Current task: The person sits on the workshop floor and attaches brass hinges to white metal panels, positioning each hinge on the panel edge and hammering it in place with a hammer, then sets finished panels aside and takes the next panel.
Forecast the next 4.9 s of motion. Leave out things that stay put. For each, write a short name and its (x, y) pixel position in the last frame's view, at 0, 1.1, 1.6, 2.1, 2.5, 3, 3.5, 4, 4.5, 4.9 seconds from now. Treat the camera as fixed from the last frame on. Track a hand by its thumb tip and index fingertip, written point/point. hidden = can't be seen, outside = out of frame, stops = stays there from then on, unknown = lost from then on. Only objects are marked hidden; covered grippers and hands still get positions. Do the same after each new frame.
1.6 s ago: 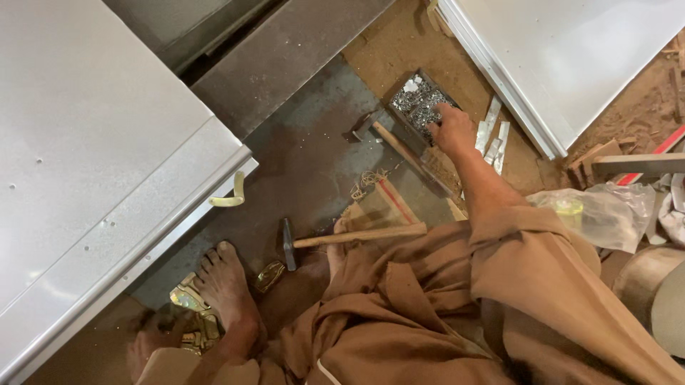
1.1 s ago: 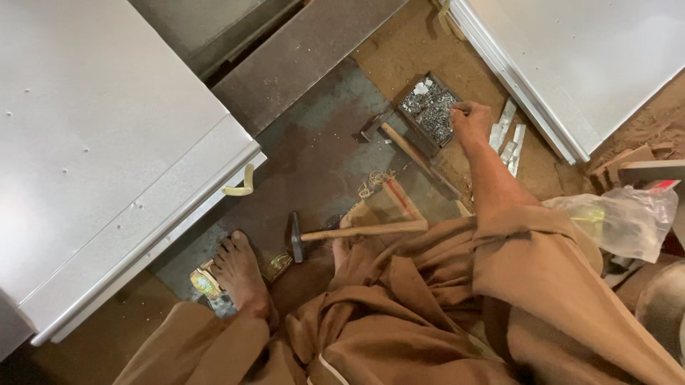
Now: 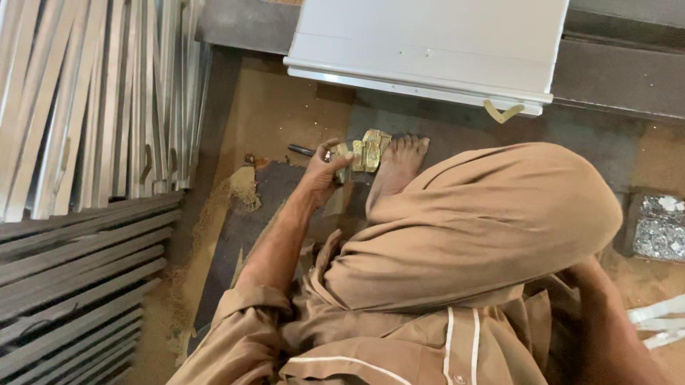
brass hinge plate with loop: (341, 160) (491, 45) (497, 51) (497, 54) (497, 53) (497, 50) (498, 45) (497, 47) outside hidden
white metal panel: (428, 45) (428, 45) (428, 45) (428, 45) (428, 45) (414, 17) (413, 24) (411, 24) outside outside
left hand: (350, 158)/(340, 140) (472, 68)/(488, 30) (477, 68)/(490, 42) (476, 73)/(487, 48) (479, 75)/(491, 43) (457, 120)/(482, 63) (461, 78)/(485, 56) (460, 80)/(489, 64) (467, 26)/outside (464, 32)/outside
right hand: (544, 226)/(553, 235) (521, 235)/(533, 238) (518, 240)/(531, 243) (516, 243)/(530, 249) (517, 240)/(529, 247) (549, 211)/(538, 207) (508, 192)/(507, 193) (508, 183)/(515, 178) (513, 182)/(513, 183) (509, 187)/(517, 187)

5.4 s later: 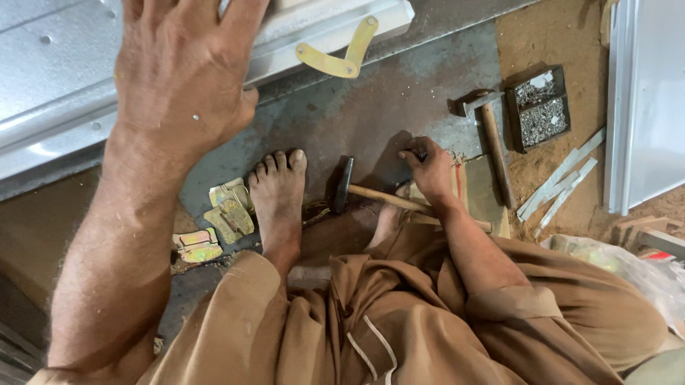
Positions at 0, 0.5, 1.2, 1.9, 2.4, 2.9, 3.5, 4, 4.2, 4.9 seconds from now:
wooden-handled cross-peen hammer: (387, 199) (387, 199) (387, 199) (387, 199) (390, 192) (396, 135) (387, 37) (366, 63) (392, 34) (457, 13)
white metal panel: (80, 53) (109, 40) (52, 56) (24, 60) (94, 44) (6, 17) stops
left hand: (233, 72)/outside (231, 87)/(246, 6) (210, 47)/outside (214, 45)/outside (259, 90)/(280, 46) (301, 61)/(285, 45) (292, 45)/(286, 39) (291, 42)/(288, 34) (287, 43)/(288, 37) (283, 42)/(283, 37)
right hand: (402, 153)/(410, 146) (401, 144)/(407, 138) (378, 102)/(381, 102) (359, 51)/(369, 42) (420, 210)/(429, 195) (426, 166)/(434, 173) (403, 98)/(418, 96) (397, 102)/(413, 102) (405, 99)/(420, 99) (443, 104)/(445, 112)

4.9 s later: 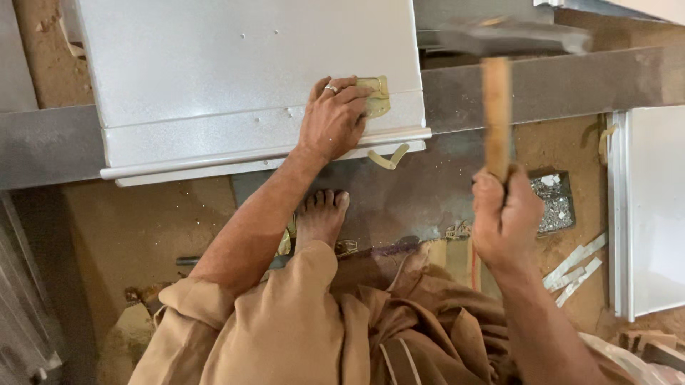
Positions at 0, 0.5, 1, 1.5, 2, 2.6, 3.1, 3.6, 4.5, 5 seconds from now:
wooden-handled cross-peen hammer: (497, 123) (683, 163) (679, 119) (436, 221) (424, 260) (424, 260) (424, 260) (424, 260) (433, 156) (413, 148)
brass hinge plate with loop: (370, 96) (370, 95) (371, 93) (366, 96) (366, 96) (366, 96) (379, 92) (394, 87) (384, 100) (384, 100)
white metal panel: (252, 73) (252, 73) (252, 73) (252, 73) (252, 73) (290, 71) (281, 85) (300, 95) (283, 110) (283, 110)
left hand: (359, 119)/(360, 116) (360, 116)/(362, 112) (360, 113)/(363, 109) (341, 89)/(342, 73) (351, 120)/(349, 97) (345, 166)/(342, 108) (329, 105)/(374, 73) (336, 141)/(360, 116) (373, 162)/(366, 101) (372, 161)/(365, 106)
right hand: (478, 180)/(477, 188) (631, 175)/(581, 174) (531, 176)/(520, 188) (440, 250)/(445, 261) (452, 247)/(444, 240) (419, 223)/(418, 223) (387, 128)/(389, 108) (414, 197)/(424, 192) (440, 193)/(454, 197) (428, 176)/(444, 180)

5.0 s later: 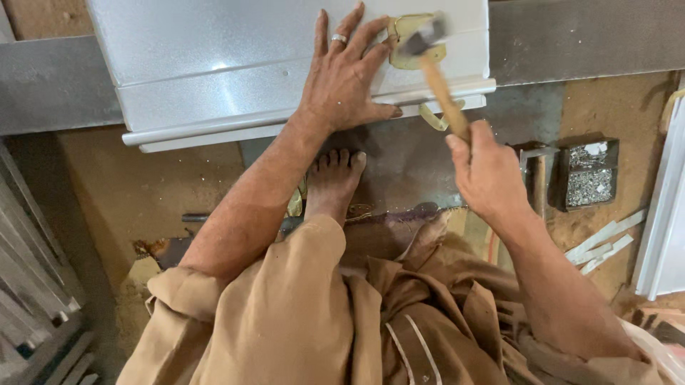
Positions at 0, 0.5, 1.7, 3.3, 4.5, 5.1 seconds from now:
wooden-handled cross-peen hammer: (445, 101) (440, 95) (473, 144) (484, 196) (505, 135) (496, 87)
brass hinge plate with loop: (413, 43) (413, 43) (413, 43) hidden (402, 72) (407, 73)
white metal panel: (289, 51) (289, 51) (289, 51) outside (302, 44) (284, 14)
left hand: (392, 114)/(388, 45) (393, 112)/(385, 40) (394, 109)/(383, 31) (399, 48)/outside (370, 129)/(407, 106) (372, 160)/(412, 90)
right hand: (458, 136)/(476, 141) (451, 139)/(455, 154) (465, 176)/(478, 183) (413, 75)/(427, 50) (499, 187)/(506, 194) (485, 134)/(498, 139)

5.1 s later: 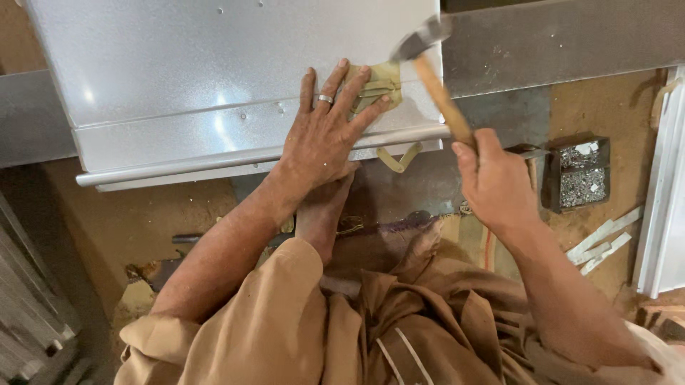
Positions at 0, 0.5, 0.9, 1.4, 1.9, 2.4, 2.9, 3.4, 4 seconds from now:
wooden-handled cross-peen hammer: (447, 107) (444, 109) (667, 110) outside (529, 182) (445, 111) (461, 103) (422, 227) (437, 242)
brass hinge plate with loop: (375, 88) (375, 88) (375, 88) (375, 88) (375, 88) (375, 88) (375, 88) (375, 88) outside
left hand: (354, 172)/(387, 101) (354, 167)/(385, 100) (358, 163)/(385, 96) (360, 162)/(386, 96) (359, 164)/(386, 96) (356, 162)/(383, 98) (356, 158)/(386, 95) (337, 140)/(365, 116) (394, 82)/(450, 35)
right hand: (462, 142)/(477, 146) (457, 144)/(469, 151) (527, 163)/(524, 162) outside/(626, 175) (504, 199)/(501, 211) (444, 139)/(458, 156) (459, 145)/(463, 154) (454, 231)/(451, 227) (422, 158)/(421, 159)

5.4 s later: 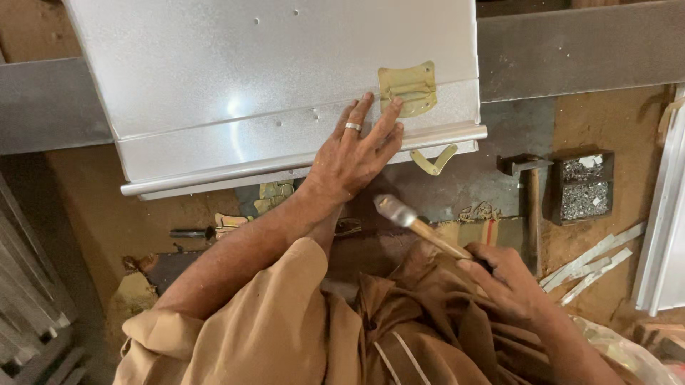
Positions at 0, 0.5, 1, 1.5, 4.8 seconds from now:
wooden-handled cross-peen hammer: (441, 242) (435, 122) (437, 118) (679, 160) hidden
white metal panel: (284, 73) (277, 54) stops
left hand: (384, 139)/(393, 123) (381, 144)/(394, 124) (381, 142)/(396, 123) (383, 137)/(396, 120) outside
right hand: (460, 259)/(466, 262) (455, 160)/(467, 158) (460, 163)/(472, 168) (566, 188)/(542, 181) unknown

